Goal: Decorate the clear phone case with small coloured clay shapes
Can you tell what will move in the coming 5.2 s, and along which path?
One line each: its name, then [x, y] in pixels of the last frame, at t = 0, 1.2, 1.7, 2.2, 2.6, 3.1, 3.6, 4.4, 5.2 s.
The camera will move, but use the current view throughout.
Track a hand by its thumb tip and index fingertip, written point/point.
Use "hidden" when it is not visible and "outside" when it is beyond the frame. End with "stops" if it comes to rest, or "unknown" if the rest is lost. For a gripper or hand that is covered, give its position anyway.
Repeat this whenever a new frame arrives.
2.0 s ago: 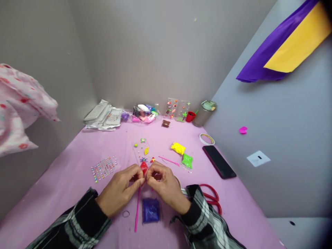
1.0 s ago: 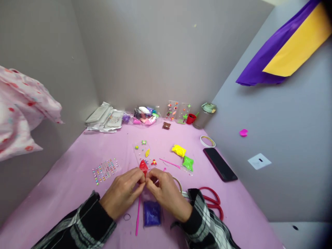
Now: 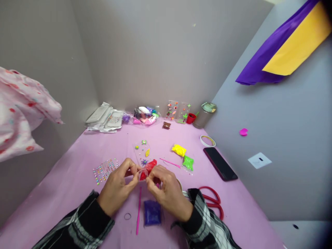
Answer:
red clay packet: [148, 169] [147, 178] [147, 179] [149, 177] [148, 178] [149, 178] [151, 177] [153, 176] [148, 183]
left hand: [139, 171]/[134, 177] [139, 171]/[143, 171] [140, 171]/[143, 172] [138, 169]/[139, 171] [139, 172]/[143, 170] [133, 165]/[134, 166] [131, 155]/[133, 163] [139, 168]/[140, 171] [142, 173]/[146, 176]
right hand: [149, 178]/[152, 187] [141, 186]/[141, 175] [141, 186]/[140, 174] [141, 185]/[142, 171] [140, 186]/[141, 172] [141, 185]/[144, 173] [143, 179]/[145, 172] [148, 172]/[146, 172] [147, 175]/[146, 177]

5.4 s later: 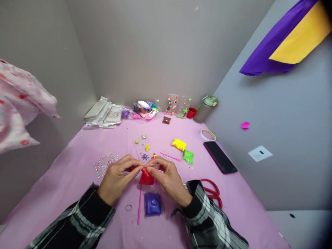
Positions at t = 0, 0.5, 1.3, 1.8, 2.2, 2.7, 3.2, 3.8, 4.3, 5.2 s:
red clay packet: [147, 176] [146, 173] [147, 169] [200, 157] stops
left hand: [142, 167]/[145, 169] [141, 165]/[143, 169] [138, 161]/[137, 164] [138, 157]/[136, 161] [136, 157]/[129, 165] [136, 153]/[133, 159] [133, 150]/[128, 164] [133, 152]/[129, 161] [136, 155]/[132, 152] [138, 149]/[137, 153]
right hand: [146, 168]/[146, 170] [149, 167]/[148, 168] [153, 163]/[152, 165] [165, 158]/[161, 155] [154, 165]/[150, 165] [153, 166]/[149, 166] [153, 165]/[149, 165] [153, 165]/[149, 165] [153, 165]/[148, 165] [159, 164]/[154, 164]

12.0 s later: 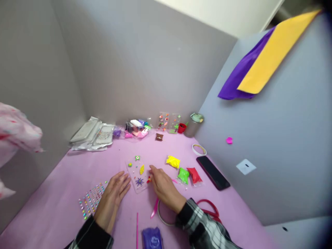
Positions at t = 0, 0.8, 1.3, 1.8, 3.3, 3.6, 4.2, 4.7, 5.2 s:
clear phone case with blue, yellow and red clay shapes: [139, 172] [139, 174] [165, 152] [172, 151] [184, 147] [175, 128] [157, 124] [147, 122] [148, 122]
clear bag of assorted clay packets: [135, 129] [135, 129] [135, 129] [135, 129] [132, 139] [126, 151] [122, 153] stops
left hand: [123, 175]/[125, 173] [118, 176]/[122, 174] [121, 178]/[126, 176] [127, 161]/[129, 157] [125, 148]/[122, 146] [109, 161]/[109, 164] [106, 172]/[110, 167] stops
right hand: [151, 176]/[148, 166] [141, 169]/[144, 171] [171, 147]/[168, 148] [180, 146]/[178, 147] [188, 148]/[188, 146] [181, 128]/[179, 129] unknown

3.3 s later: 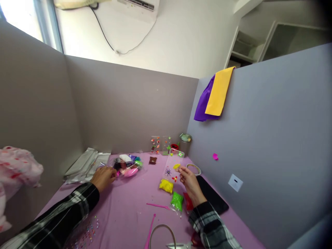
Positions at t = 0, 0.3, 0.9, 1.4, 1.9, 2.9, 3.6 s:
clear phone case with blue, yellow and red clay shapes: [174, 168] [164, 150] [150, 148] [141, 146] stops
clear bag of assorted clay packets: [126, 166] [119, 179] [115, 182] stops
left hand: [118, 176]/[116, 174] [101, 192]/[101, 195] [97, 205]/[102, 198] [97, 208]/[103, 200] [96, 207]/[101, 200] outside outside/[152, 231]
right hand: [178, 169]/[178, 167] [170, 150]/[169, 150] unknown

